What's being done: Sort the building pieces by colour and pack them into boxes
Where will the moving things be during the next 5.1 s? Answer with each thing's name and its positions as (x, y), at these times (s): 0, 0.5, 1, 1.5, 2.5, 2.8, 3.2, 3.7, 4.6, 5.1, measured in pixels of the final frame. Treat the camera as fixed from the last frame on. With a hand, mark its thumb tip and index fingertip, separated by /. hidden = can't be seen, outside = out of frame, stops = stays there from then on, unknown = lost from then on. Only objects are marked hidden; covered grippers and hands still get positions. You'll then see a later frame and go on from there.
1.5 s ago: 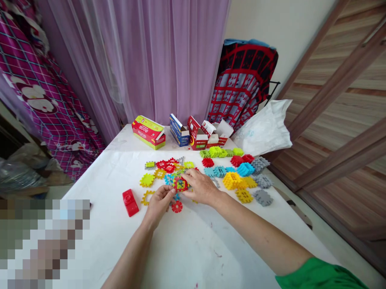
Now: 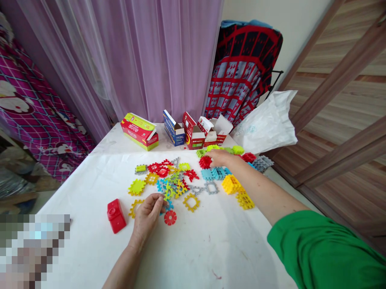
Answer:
red square frame piece: (162, 170) (162, 170) (161, 171) (156, 170) (158, 194) (161, 202) (168, 197) (169, 203) (208, 160) (206, 161)
left hand: (165, 197)/(163, 199) (161, 196)/(160, 198) (144, 191)/(144, 191) (146, 190)/(147, 191) (152, 194)/(153, 196) (156, 196)/(158, 197) (164, 200)/(163, 201) (168, 204)/(166, 204) (156, 199)/(156, 190) (158, 199)/(157, 191)
right hand: (211, 166)/(204, 157) (211, 165)/(204, 157) (163, 172)/(159, 169) (154, 175)/(152, 165) (163, 201)/(158, 181) (170, 210)/(165, 192) (173, 205)/(175, 195) (177, 209)/(171, 194) (213, 164)/(210, 154) (211, 165)/(206, 157)

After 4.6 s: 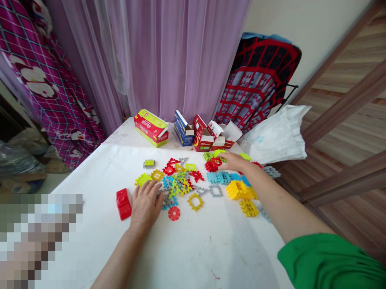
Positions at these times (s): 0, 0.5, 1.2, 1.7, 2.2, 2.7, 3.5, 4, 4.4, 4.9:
red square frame piece: (169, 169) (169, 169) (169, 169) (169, 169) (169, 169) (169, 169) (170, 169) (173, 190) (176, 192) (210, 164)
left hand: (162, 193)/(162, 185) (164, 194)/(163, 187) (162, 193)/(163, 187) (165, 194)/(164, 189) (168, 196)/(168, 189) (167, 195)/(168, 190) (163, 190)/(164, 183) (168, 189)/(167, 189) (172, 193)/(168, 188) (165, 191)/(166, 187)
right hand: (219, 167)/(217, 158) (217, 169)/(212, 160) (199, 176)/(197, 172) (194, 177)/(191, 175) (190, 177)/(184, 175) (190, 183)/(188, 185) (170, 170)/(170, 169) (183, 191)/(175, 192) (181, 199)/(177, 179) (209, 172)/(208, 160)

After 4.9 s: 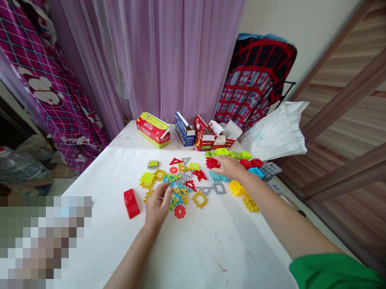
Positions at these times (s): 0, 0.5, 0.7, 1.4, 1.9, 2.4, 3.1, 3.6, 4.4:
yellow square frame piece: (200, 199) (200, 199) (200, 199) (200, 199) (200, 199) (200, 199) (200, 199) (190, 207) (191, 208)
left hand: (170, 189)/(170, 185) (169, 187)/(169, 184) (170, 187)/(169, 184) (164, 184)/(164, 182) (152, 181)/(154, 179) (159, 188)/(161, 184) (170, 198)/(174, 194) (174, 194)/(176, 192) (187, 178)/(182, 181)
right hand: (212, 170)/(210, 159) (219, 165)/(214, 157) (218, 166)/(213, 157) (181, 164)/(178, 164) (183, 176)/(180, 177) (180, 221)/(182, 213) (206, 193)/(200, 191) (195, 200)/(189, 200) (205, 191)/(199, 190)

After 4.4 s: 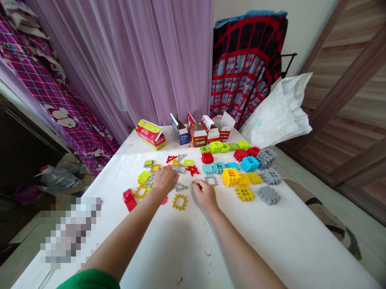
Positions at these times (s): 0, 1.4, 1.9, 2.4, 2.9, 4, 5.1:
red triangle piece: (192, 170) (193, 164) (191, 165) (189, 167) (187, 168) (195, 162) (195, 162)
left hand: (178, 175)/(175, 178) (190, 165)/(188, 167) (184, 161)/(185, 161) (185, 165)/(188, 165) (183, 166)/(188, 166) (181, 160)/(179, 159) (156, 184)/(158, 181)

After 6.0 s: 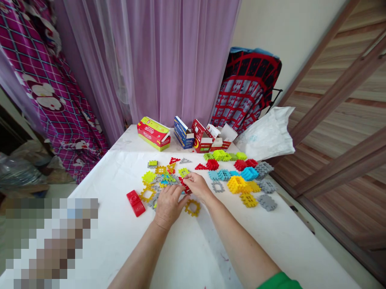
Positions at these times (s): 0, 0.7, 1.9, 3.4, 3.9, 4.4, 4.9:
red triangle piece: (185, 185) (184, 184) (201, 166) stops
grey triangle piece: (205, 191) (205, 191) (205, 191) (207, 184) (204, 186) (202, 188) (201, 190)
left hand: (188, 196)/(185, 190) (178, 187)/(178, 192) (172, 187)/(175, 187) (174, 188)/(175, 188) (158, 181)/(158, 176) (159, 181)/(159, 177) (148, 183)/(150, 175)
right hand: (184, 181)/(183, 180) (186, 189)/(182, 178) (201, 168)/(199, 165) (207, 189)/(207, 185) (208, 188)/(205, 186) (208, 186)/(203, 183) (206, 193)/(197, 190)

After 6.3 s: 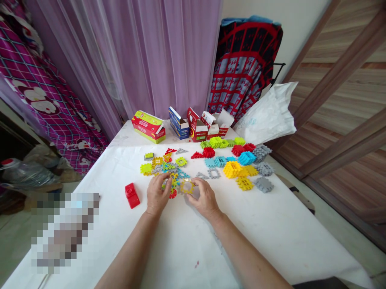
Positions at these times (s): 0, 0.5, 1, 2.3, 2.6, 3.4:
yellow square frame piece: (188, 187) (184, 191) (189, 186) (246, 178) stops
left hand: (170, 180)/(170, 175) (180, 185)/(179, 186) (189, 187)/(184, 191) (192, 191)/(189, 192) (192, 191)/(189, 192) (189, 192)/(188, 192)
right hand: (190, 194)/(189, 183) (191, 196)/(186, 184) (198, 190)/(191, 179) (251, 187)/(241, 171) (249, 187)/(246, 173) (242, 181)/(245, 177)

